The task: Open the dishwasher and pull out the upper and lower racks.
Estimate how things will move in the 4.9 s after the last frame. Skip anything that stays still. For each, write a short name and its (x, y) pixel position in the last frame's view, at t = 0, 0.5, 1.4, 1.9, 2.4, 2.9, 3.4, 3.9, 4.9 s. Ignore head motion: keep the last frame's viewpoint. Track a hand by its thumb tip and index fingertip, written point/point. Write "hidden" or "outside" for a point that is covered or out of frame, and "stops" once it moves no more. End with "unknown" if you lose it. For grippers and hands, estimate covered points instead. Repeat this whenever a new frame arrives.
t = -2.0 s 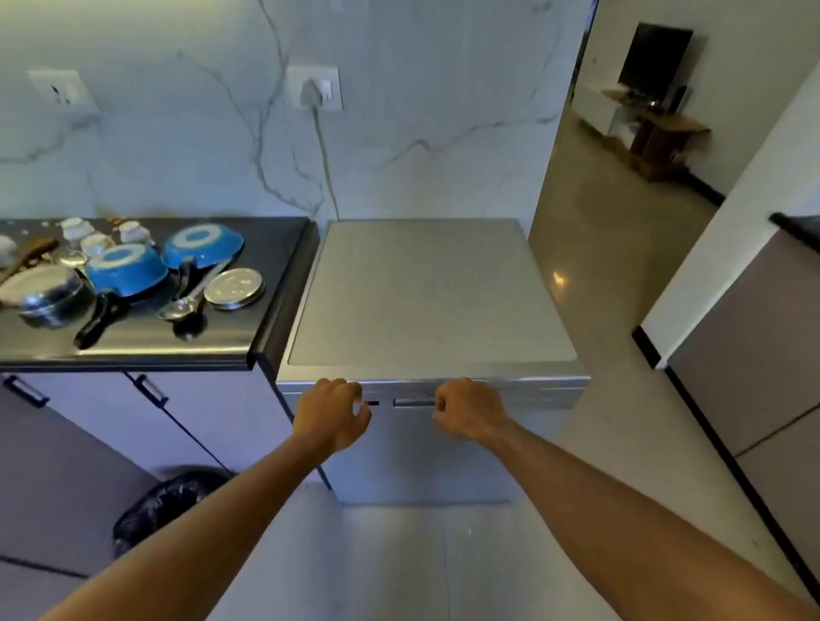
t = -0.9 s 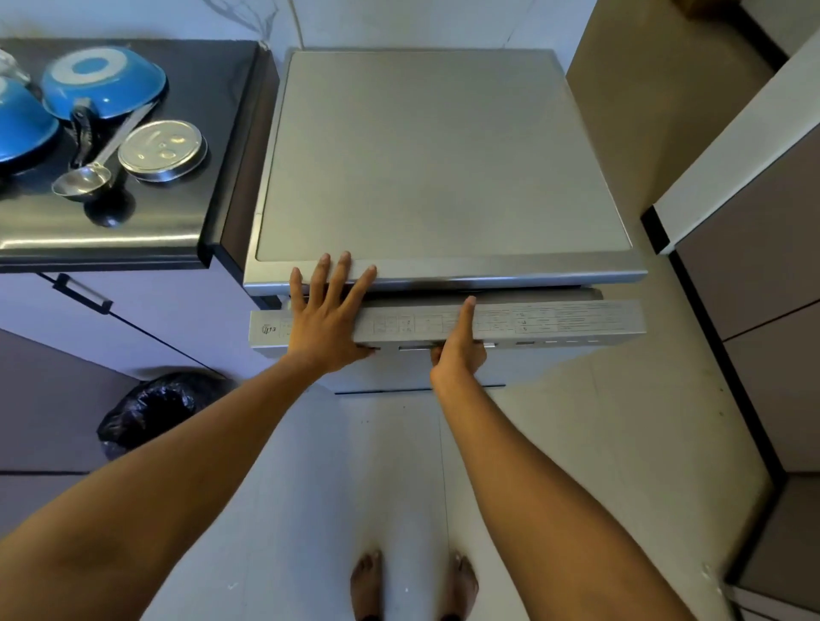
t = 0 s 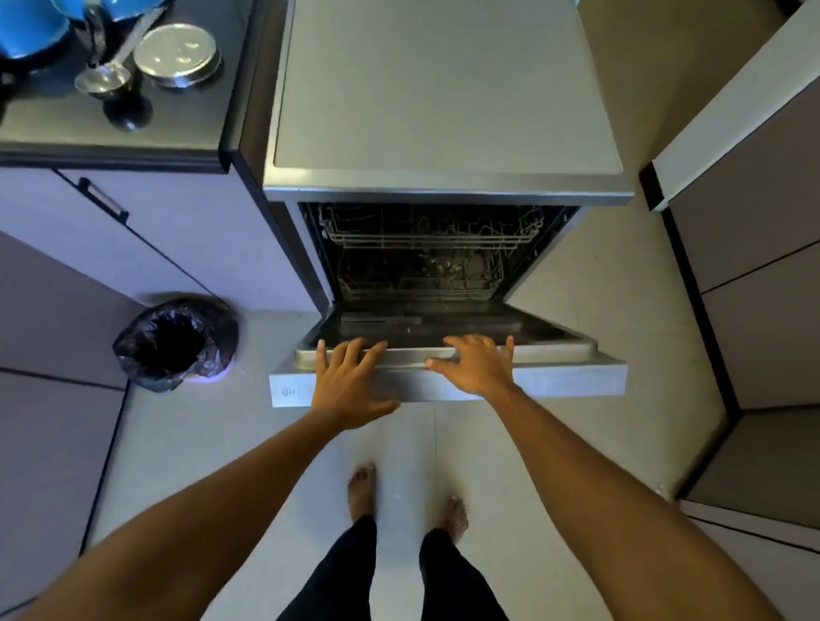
dishwasher door: (436, 343) (430, 402) stops
lower dishwasher rack: (420, 273) (420, 273) (420, 273) (420, 273) (420, 273) (421, 264) (422, 278) (425, 304) (430, 342)
left hand: (398, 400)/(383, 344) (394, 516)/(380, 466) (401, 535)/(398, 493) (407, 480)/(403, 473) (408, 321)/(402, 301) (427, 305)/(419, 270) (428, 331)/(419, 302) (428, 386)/(420, 362) (428, 424)/(422, 407)
right hand: (428, 358)/(447, 339) (452, 509)/(455, 459) (431, 533)/(434, 497) (430, 466)/(433, 458) (443, 317)/(450, 299) (426, 303)/(433, 272) (433, 329)/(431, 303) (434, 389)/(436, 360) (437, 430)/(436, 406)

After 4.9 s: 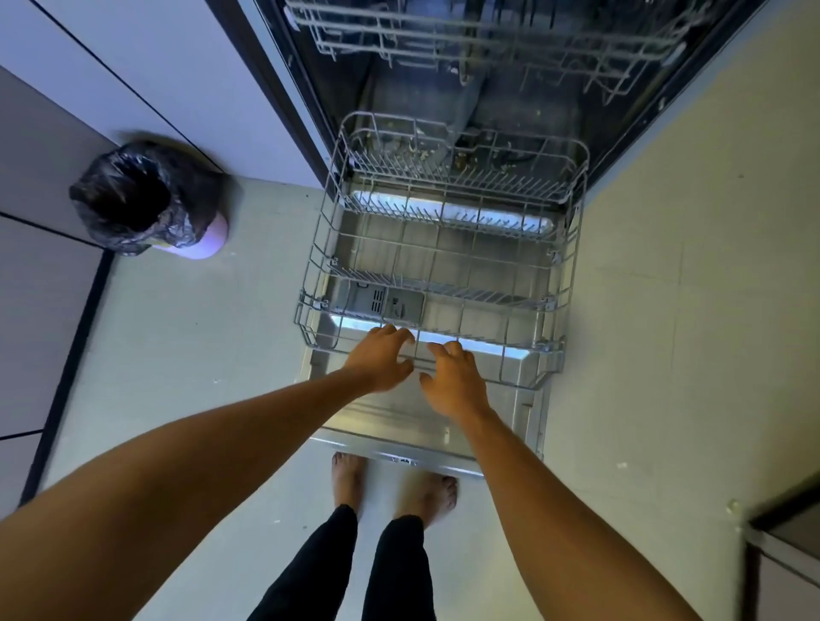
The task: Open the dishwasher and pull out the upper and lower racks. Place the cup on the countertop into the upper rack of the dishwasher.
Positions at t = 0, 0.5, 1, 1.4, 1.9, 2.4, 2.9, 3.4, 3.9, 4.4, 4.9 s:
lower dishwasher rack: (446, 250) (427, 260) stops
upper dishwasher rack: (493, 32) (493, 32) (476, 47) (470, 75) (456, 115) (453, 160) (447, 197) (455, 203) (511, 200) stops
left hand: (412, 362)/(410, 336) (413, 128)/(421, 78) (426, 92)/(428, 30) (414, 132)/(412, 88) (404, 223)/(384, 200) (390, 315)/(370, 290) (366, 394)/(352, 378) (322, 382)/(327, 371) outside outside outside
right hand: (423, 372)/(431, 340) (476, 111)/(496, 38) (471, 102)/(497, 41) (472, 148)/(491, 102) (467, 231)/(472, 207) (448, 326)/(450, 309) (433, 410)/(436, 397) (379, 397)/(407, 386) (95, 293)/(126, 312) outside outside

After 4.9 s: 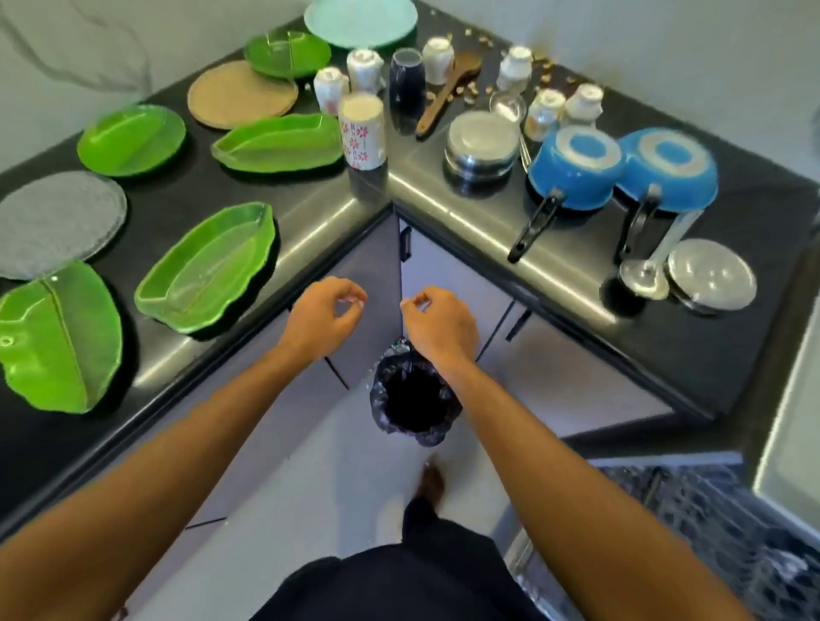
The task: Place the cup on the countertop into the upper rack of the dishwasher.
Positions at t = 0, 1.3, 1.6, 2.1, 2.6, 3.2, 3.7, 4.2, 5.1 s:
white mug with red flowers: (363, 131) (377, 151) (422, 199) (465, 379) (598, 604) (749, 600) (721, 556) (699, 522) (707, 512)
left hand: (356, 305)/(362, 304) (355, 205)/(339, 193) (351, 222)/(349, 219) (376, 391)/(376, 390) (445, 533)/(450, 535) (648, 540)/(653, 528) (673, 505)/(651, 493) (682, 515)/(674, 516) (654, 534)/(665, 540)
right hand: (406, 300)/(412, 309) (350, 155)/(391, 129) (392, 209)/(443, 180) (435, 395)/(497, 362) (568, 604)/(644, 620) (718, 589)/(802, 613) (705, 522)/(696, 522) (689, 521)/(717, 527) (706, 590)/(703, 572)

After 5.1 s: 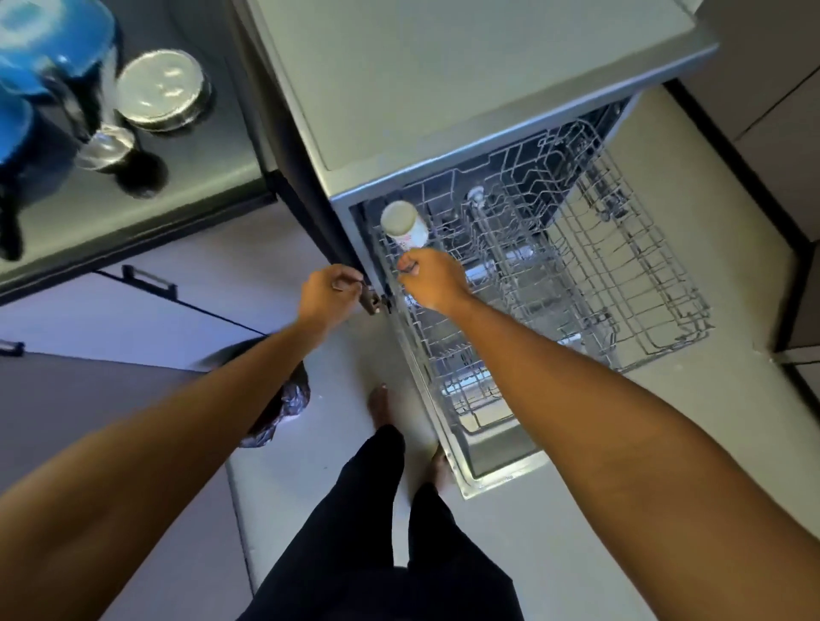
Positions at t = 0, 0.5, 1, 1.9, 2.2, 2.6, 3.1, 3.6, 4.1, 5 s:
small white teacup: outside outside outside outside outside outside (321, 301) (445, 267) (420, 271) (418, 274)
left hand: (354, 287)/(360, 282) outside/(0, 347) outside outside outside outside (275, 373)/(278, 365) (405, 294)/(380, 284) (405, 277)/(398, 269) (366, 300)/(372, 297)
right hand: (406, 276)/(398, 269) (92, 283)/(79, 282) outside outside outside outside (307, 326)/(319, 277) (432, 286)/(450, 255) (419, 283)/(418, 260) (417, 275)/(413, 266)

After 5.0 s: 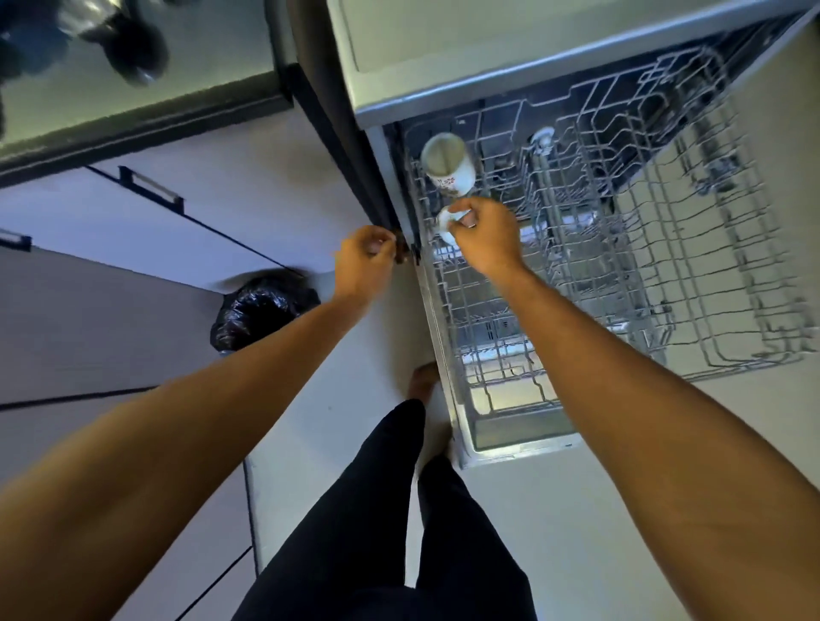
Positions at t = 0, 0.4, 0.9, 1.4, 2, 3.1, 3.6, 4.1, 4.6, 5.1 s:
small white teacup: outside outside outside outside outside (372, 305) (494, 261) (460, 273) (462, 272) (467, 267)
left hand: (386, 247)/(393, 243) (106, 295)/(114, 287) outside outside outside (308, 327)/(314, 328) (435, 248)/(417, 240) (433, 243)/(428, 232) (446, 234)/(432, 231) (337, 268)/(343, 255)
right hand: (451, 225)/(448, 214) (215, 244)/(205, 242) outside outside outside (351, 332)/(374, 272) (472, 280)/(503, 232) (471, 289)/(461, 244) (473, 298)/(471, 244) (438, 228)/(438, 233)

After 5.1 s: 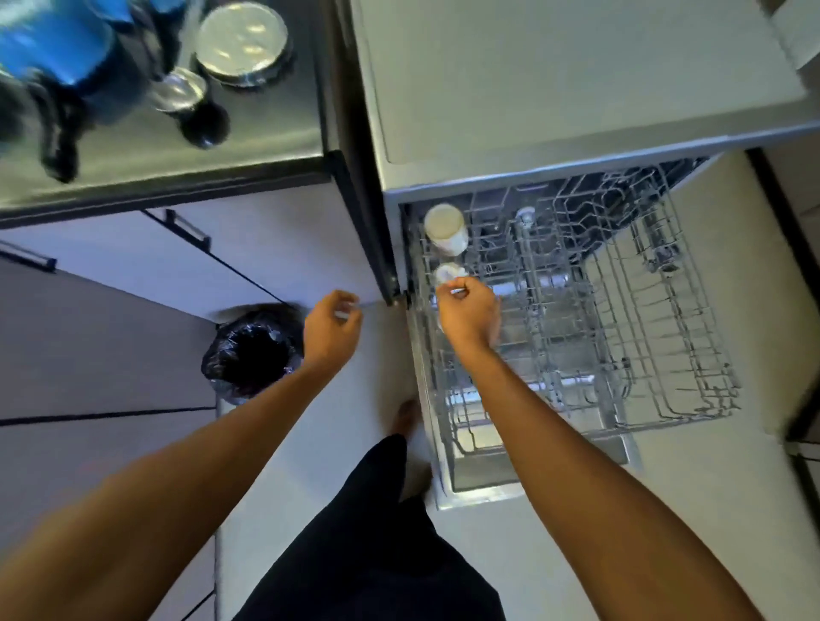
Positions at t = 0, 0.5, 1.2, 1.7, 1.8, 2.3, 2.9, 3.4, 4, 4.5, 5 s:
dark blue cup: outside outside outside outside outside outside (9, 196) (409, 344) (476, 356) (461, 357) (462, 357)
left hand: (352, 314)/(358, 303) outside outside outside outside outside (11, 272)/(15, 264) (341, 391)/(347, 390) (446, 349)/(431, 342) (445, 354)/(440, 348) (448, 351)/(441, 350)
right hand: (442, 287)/(441, 291) (96, 258)/(104, 260) outside outside outside outside (6, 240)/(1, 157) (383, 370)/(415, 315) (465, 375)/(484, 338) (462, 384)/(466, 338) (467, 392)/(471, 344)

